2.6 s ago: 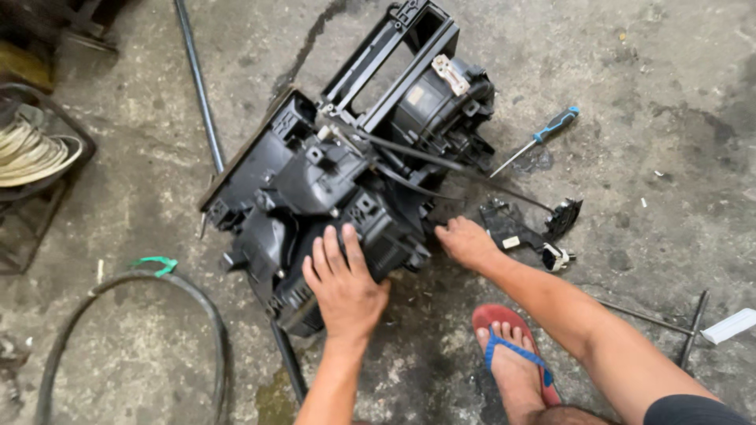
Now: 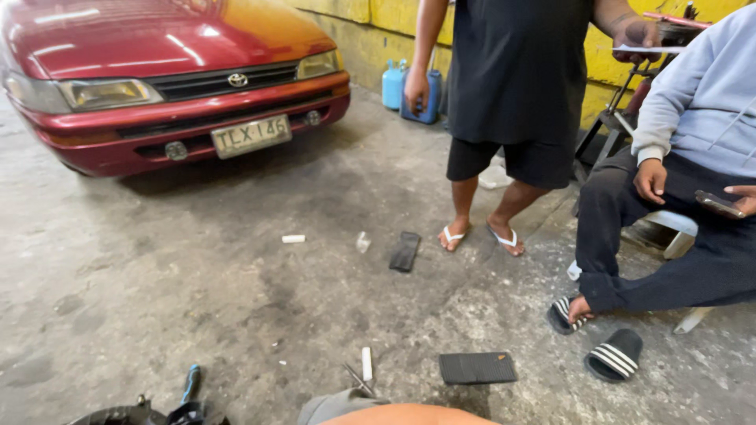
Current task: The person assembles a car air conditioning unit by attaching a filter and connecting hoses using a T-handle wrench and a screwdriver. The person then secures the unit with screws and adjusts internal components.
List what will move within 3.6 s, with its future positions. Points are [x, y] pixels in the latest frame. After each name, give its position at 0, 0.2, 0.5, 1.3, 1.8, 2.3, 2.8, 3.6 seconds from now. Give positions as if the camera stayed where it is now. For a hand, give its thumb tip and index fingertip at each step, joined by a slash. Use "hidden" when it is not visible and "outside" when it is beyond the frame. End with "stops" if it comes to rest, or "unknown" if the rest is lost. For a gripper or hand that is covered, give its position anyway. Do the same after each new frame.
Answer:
right hand: outside outside outside [174, 391]/[174, 385] outside/[191, 421] [195, 412]/[203, 401] [70, 397]/[66, 396] [185, 383]/[183, 382]

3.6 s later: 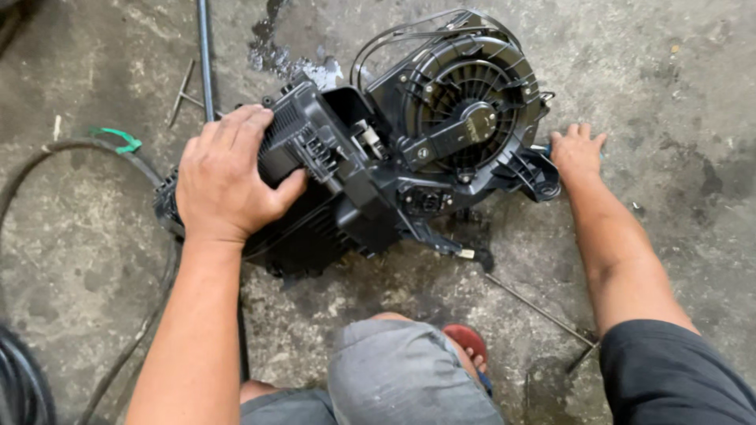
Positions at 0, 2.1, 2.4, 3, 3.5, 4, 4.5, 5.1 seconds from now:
black car air conditioning unit: [360, 165] [362, 136] [358, 138] [351, 145] [362, 171] [357, 180] stops
blue-handled screwdriver: [546, 149] [421, 310] [421, 310] [421, 310] [421, 310] [421, 310] [430, 313] [514, 282]
left hand: [300, 174]/[269, 114] [291, 118]/[257, 101] unknown
right hand: [552, 137]/[552, 130] [365, 240]/[364, 230] [360, 237]/[364, 226] [339, 247]/[342, 239] [359, 267]/[368, 256] [410, 275]/[405, 272] [415, 317]/[412, 296] [526, 301]/[529, 290]

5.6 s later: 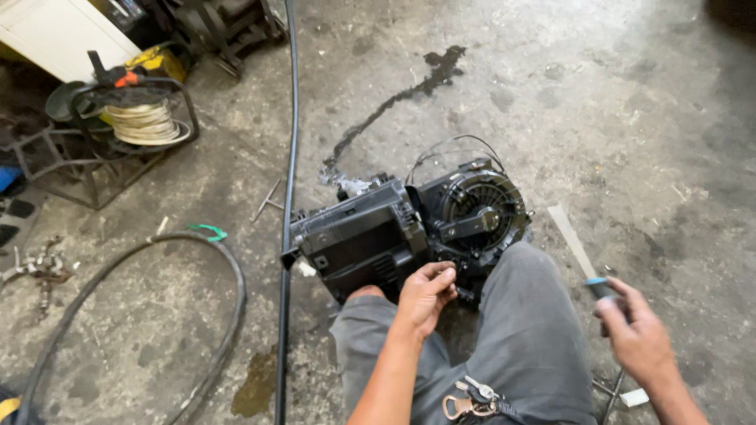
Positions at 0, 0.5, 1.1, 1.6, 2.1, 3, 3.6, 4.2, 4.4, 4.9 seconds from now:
blue-handled screwdriver: [593, 280] [501, 314] [496, 320] [444, 261] [441, 258] [441, 230] [437, 237] [433, 222] [439, 212] [448, 222]
left hand: [448, 270]/[451, 267] [424, 248]/[432, 258] [436, 253]/[445, 260] [432, 248]/[445, 250] [431, 247]/[444, 249] [427, 234]/[448, 230] [430, 231]/[445, 233] [343, 169]/[339, 186] [343, 174]/[339, 189] [342, 177]/[337, 192]
right hand: [605, 306]/[606, 287] [530, 354]/[523, 318] [526, 362]/[526, 329] [463, 297]/[463, 267] [456, 290]/[456, 261] [450, 255]/[448, 227] [448, 249]/[444, 208] [440, 230]/[433, 199] [441, 220]/[446, 196] [454, 218]/[467, 197]

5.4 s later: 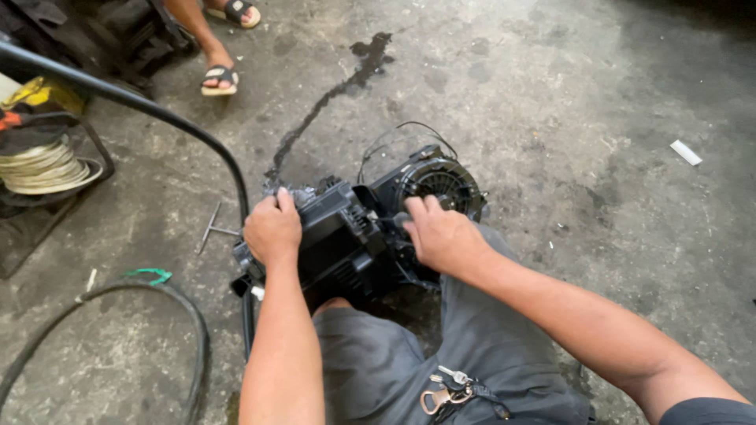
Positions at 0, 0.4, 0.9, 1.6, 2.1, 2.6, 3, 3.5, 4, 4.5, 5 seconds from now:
black car air conditioning unit: [364, 234] [363, 233] [364, 228] [363, 224] [364, 226] [365, 228] [364, 230] [356, 220] stops
blue-handled screwdriver: [400, 220] [400, 221] [386, 216] [389, 214] [390, 216] [383, 232] [376, 224] [413, 264] [403, 264] [422, 298] [404, 287]
left hand: [283, 189]/[281, 207] [282, 189]/[279, 208] [284, 186]/[282, 206] [284, 183]/[283, 198] [283, 185]/[283, 200] [282, 191]/[280, 211] [267, 193]/[268, 205] [313, 293]/[316, 283] [336, 297]/[341, 286] [367, 266]/[371, 257] [326, 260]/[335, 257]
right hand: [408, 227]/[410, 202] [405, 221]/[411, 202] [391, 220]/[397, 202] [399, 210]/[407, 195] [412, 222]/[412, 213] [396, 252]/[398, 241] [385, 245]/[389, 222] [465, 278]/[467, 256] [398, 270]/[402, 257] [421, 311]/[404, 268] [410, 292]/[392, 270]

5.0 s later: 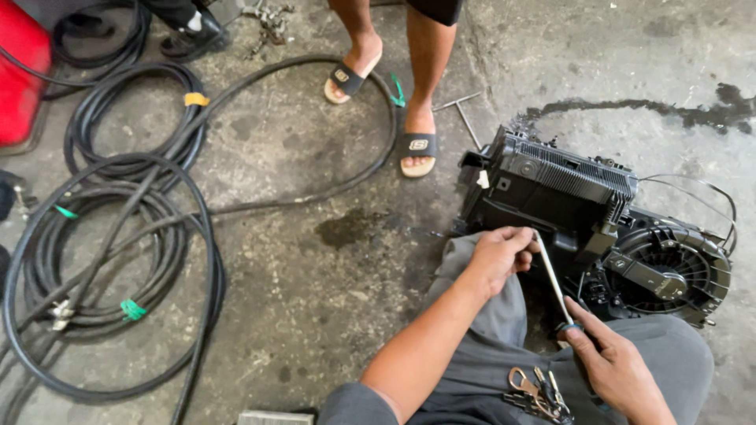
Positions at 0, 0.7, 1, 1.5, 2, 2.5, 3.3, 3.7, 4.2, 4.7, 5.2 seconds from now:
black car air conditioning unit: [591, 230] [591, 230] [591, 230] [591, 230] [591, 230] [591, 230] [589, 216] [594, 214] [593, 215] [597, 215] [590, 224]
blue-handled screwdriver: [568, 321] [564, 330] [567, 319] [504, 268] [482, 231] [489, 202] [500, 192] [492, 190] [499, 190] [477, 196] [482, 195]
left hand: [526, 231]/[533, 238] [513, 223]/[521, 236] [503, 217]/[512, 227] [476, 190]/[486, 197] [481, 171]/[478, 181] [482, 173]/[484, 180] [496, 191]/[500, 174] [472, 193]/[461, 181] [478, 185]/[470, 165] [491, 184]/[490, 164] [493, 186]/[492, 165]
right hand: [569, 330]/[569, 299] [575, 330]/[556, 306] [600, 311]/[559, 299] [510, 315]/[509, 287] [481, 272]/[479, 248] [499, 238]/[490, 226] [501, 216]/[514, 194] [491, 218]/[496, 182] [504, 212]/[510, 166] [480, 216]/[477, 181] [477, 212]/[476, 190]

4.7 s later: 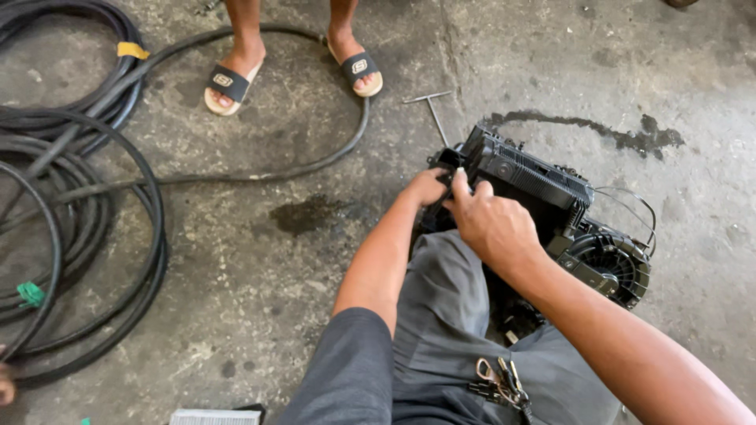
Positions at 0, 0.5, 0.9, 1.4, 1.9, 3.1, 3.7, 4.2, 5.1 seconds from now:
black car air conditioning unit: [549, 218] [544, 227] [546, 232] [547, 231] [547, 236] [547, 236] [545, 249] stops
blue-handled screwdriver: [456, 191] [460, 190] [457, 195] [460, 196] [462, 198] [451, 217] [550, 341] [566, 347] [546, 333]
left hand: [461, 182]/[460, 163] [462, 184]/[462, 164] [449, 157]/[460, 177] [453, 159]/[461, 173] [449, 160]/[457, 175] [452, 158]/[458, 168] [456, 176]/[446, 180] [411, 147]/[417, 150] [527, 220]/[533, 224]
right hand: [458, 211]/[457, 176] [455, 207]/[456, 185] [451, 212]/[463, 200] [464, 210]/[470, 198] [461, 218]/[477, 205] [450, 213]/[447, 212] [564, 370]/[554, 352] [566, 380]/[568, 352] [536, 381]/[555, 332]

